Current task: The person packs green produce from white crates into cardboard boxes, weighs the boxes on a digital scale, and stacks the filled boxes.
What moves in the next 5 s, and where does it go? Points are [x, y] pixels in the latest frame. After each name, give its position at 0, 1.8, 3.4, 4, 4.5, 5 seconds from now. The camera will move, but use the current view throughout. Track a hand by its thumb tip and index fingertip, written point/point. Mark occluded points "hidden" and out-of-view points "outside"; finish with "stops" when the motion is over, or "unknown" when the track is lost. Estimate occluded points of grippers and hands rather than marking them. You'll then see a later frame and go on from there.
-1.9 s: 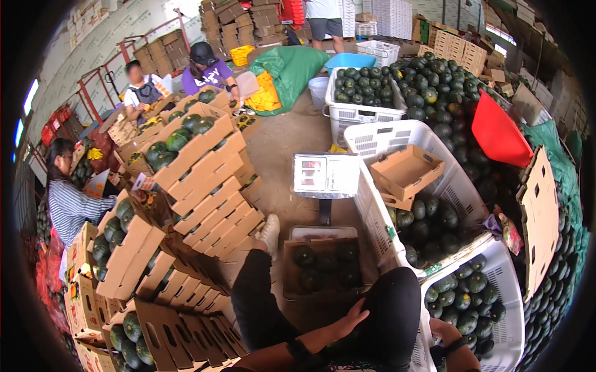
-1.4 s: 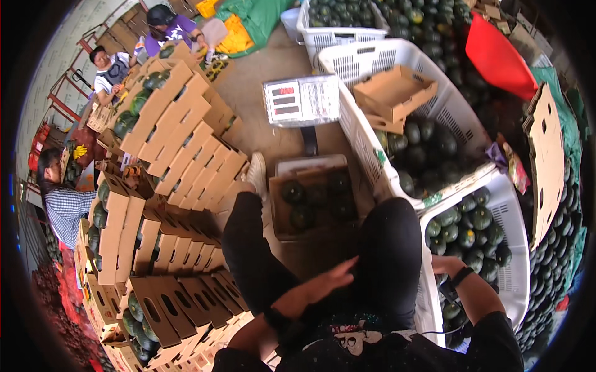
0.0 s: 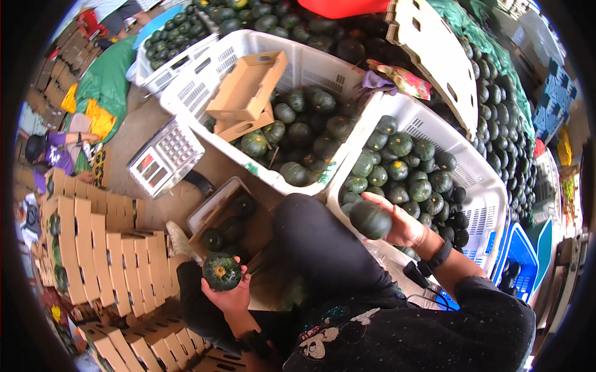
cardboard produce box: [226, 226] [248, 232] hidden hidden hidden hidden
cardboard produce box: [248, 86] [248, 86] [248, 86] [248, 86] [229, 56] [150, 234]
dark green squash: [212, 239] [229, 232] hidden hidden hidden hidden
green squash with yellow spot: [222, 272] [252, 246] hidden hidden hidden hidden
left hand: [200, 277]/[221, 257] [225, 245]/[229, 251] outside outside [166, 299]/[169, 284] [164, 286]/[160, 285]
right hand: [398, 202]/[363, 194] [267, 206]/[268, 199] outside [287, 109]/[285, 85] [221, 83]/[221, 88] [367, 175]/[364, 167]

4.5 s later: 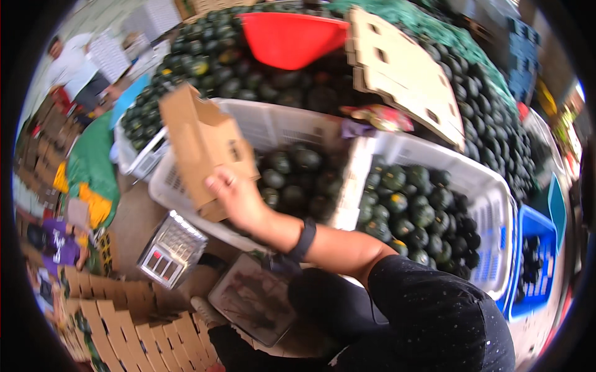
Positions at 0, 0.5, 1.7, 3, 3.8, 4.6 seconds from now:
cardboard produce box: [207, 149] [180, 326] [256, 301] stops
dark green squash: hidden hidden [387, 238] [250, 313] hidden [260, 281]
green squash with orange patch: hidden hidden hidden [365, 211] [273, 313] hidden
left hand: outside/[211, 365] [208, 367]/[202, 363] [310, 314]/[303, 301] [249, 318]/[234, 312] [253, 330]/[253, 288] [259, 295]/[234, 284]
right hand: [207, 181]/[209, 183] [372, 229]/[367, 221] [413, 217]/[376, 214] [369, 214]/[373, 198] [349, 227]/[345, 208] [390, 238]/[381, 227]

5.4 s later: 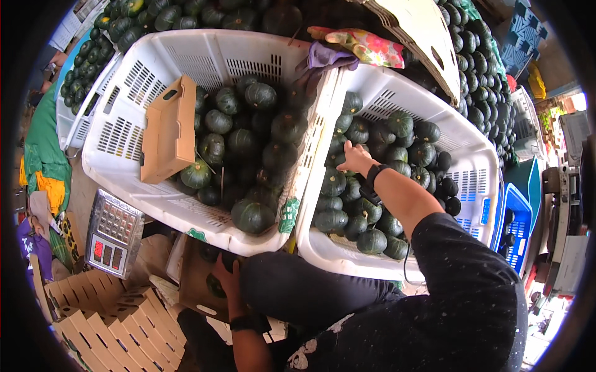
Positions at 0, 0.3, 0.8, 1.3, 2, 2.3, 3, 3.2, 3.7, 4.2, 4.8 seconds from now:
cardboard produce box: [207, 277] [207, 277] [207, 277] [207, 277] [207, 277] [207, 277] [207, 277] [207, 277] [216, 282] [187, 296] hidden
dark green squash: [210, 252] [210, 252] [210, 252] [210, 252] [210, 252] [210, 252] [210, 252] [210, 252] [210, 252] [166, 262] hidden
green squash with orange patch: hidden hidden hidden hidden [237, 256] [237, 256] [237, 256] [237, 256] [222, 248] [206, 239] hidden
large green squash: [220, 282] [221, 278] [225, 274] [225, 274] [225, 274] [225, 274] [225, 274] [225, 274] [225, 274] [194, 294] hidden
dark green squash: hidden [369, 187] [371, 237] [214, 321] [232, 295] [233, 292] [235, 289] [236, 288] [238, 286] [217, 308] hidden
dark green squash: hidden hidden hidden hidden [354, 189] [376, 200] [204, 292] [204, 283] [212, 273] [183, 294] hidden
left hand: [234, 263]/[218, 256] [219, 278]/[203, 281] [211, 298]/[191, 285] [220, 337]/[185, 316] [230, 294]/[220, 288] [223, 290]/[213, 284] [200, 288]/[196, 292] [207, 287]/[199, 287] [208, 306]/[206, 302] [204, 323]/[211, 317] unknown
right hand: [340, 168]/[349, 148] [366, 192]/[361, 175] [372, 219]/[335, 235] [322, 324]/[305, 316] [352, 193]/[349, 171] [393, 175]/[361, 191] [307, 291]/[283, 261] [299, 296]/[278, 262] [165, 240]/[166, 211] [176, 235]/[178, 229] unknown

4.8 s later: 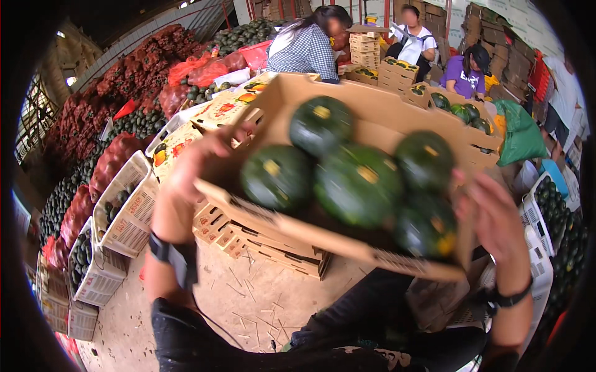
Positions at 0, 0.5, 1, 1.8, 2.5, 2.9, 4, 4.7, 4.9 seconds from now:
cardboard produce box: [340, 177] [275, 160] hidden hidden hidden hidden hidden hidden hidden
foldable cardboard produce box: hidden hidden hidden hidden hidden hidden [477, 340] [486, 323] [493, 316]
dark green squash: [424, 160] [310, 145] hidden hidden hidden hidden hidden hidden hidden
green squash with orange patch: [426, 224] [296, 181] hidden hidden hidden hidden hidden hidden hidden
large green squash: [359, 184] [257, 162] hidden hidden hidden hidden hidden hidden hidden
dark green squash: [277, 177] [224, 157] hidden hidden hidden hidden hidden hidden hidden
dark green squash: [321, 126] [254, 133] hidden hidden hidden hidden hidden hidden hidden
left hand: [224, 145]/[243, 136] [205, 159]/[206, 157] [395, 259]/[410, 238] [414, 281]/[411, 263] [437, 273]/[443, 260] [461, 357]/[491, 327] [432, 266]/[430, 245] [423, 324]/[424, 307] [472, 263]/[477, 236]
right hand: [477, 185]/[461, 172] [384, 212]/[385, 193] [430, 366]/[444, 363] unknown

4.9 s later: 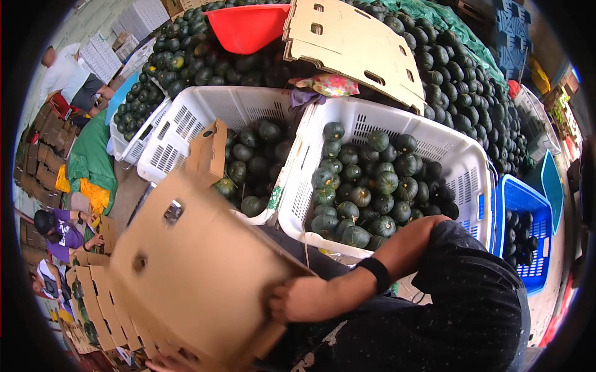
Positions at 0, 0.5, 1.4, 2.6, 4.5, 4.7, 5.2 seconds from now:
foldable cardboard produce box: [205, 274] [249, 301] [252, 305] [231, 316] [226, 267] stops
dark green squash: hidden hidden hidden [352, 175] [219, 298] [229, 258] [229, 258]
green squash with orange patch: hidden hidden hidden hidden [329, 212] [345, 208] [207, 252]
left hand: outside/[157, 370] [182, 339]/[181, 329] [220, 341]/[205, 337] [210, 346]/[205, 348] [228, 293]/[220, 287] [199, 272]/[192, 268] [206, 259]/[195, 248]
right hand: [293, 314]/[287, 312] [255, 257]/[226, 246] [262, 223]/[247, 209] [359, 172]/[353, 167] [337, 213]/[341, 199] [348, 208]/[344, 197] [324, 196]/[320, 190]

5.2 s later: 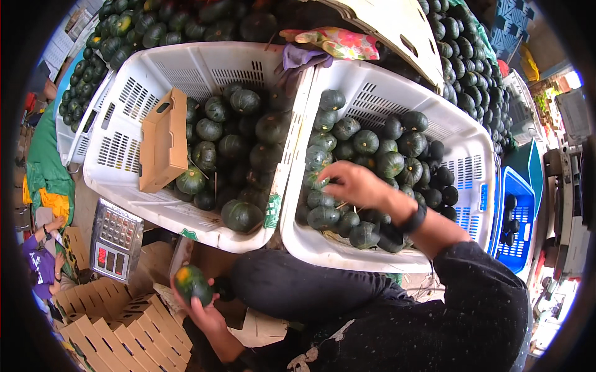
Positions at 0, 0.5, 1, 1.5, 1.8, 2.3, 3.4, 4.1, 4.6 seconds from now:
green squash with orange patch: [193, 285] [204, 268] [211, 260] stops
dark green squash: hidden hidden hidden [313, 241] [221, 322] [227, 278] [224, 286] stops
dark green squash: hidden hidden hidden hidden hidden [335, 177] hidden hidden [237, 305]
dark green squash: hidden hidden hidden hidden hidden hidden [344, 189] [204, 302] [211, 296]
left hand: [195, 296]/[175, 276] [219, 268]/[191, 264] [213, 299]/[188, 293] [237, 346]/[228, 299] [195, 336]/[196, 300] [236, 265]/[218, 259] [225, 296]/[201, 303] [210, 308]/[198, 306] [212, 306]/[196, 313]
right hand: [330, 191]/[322, 181] [310, 184]/[330, 165] [307, 183]/[328, 160] [333, 271]/[298, 214] [312, 186]/[307, 179] [335, 187]/[323, 160] [348, 197]/[344, 176] [303, 291]/[277, 267] [273, 317]/[237, 298]

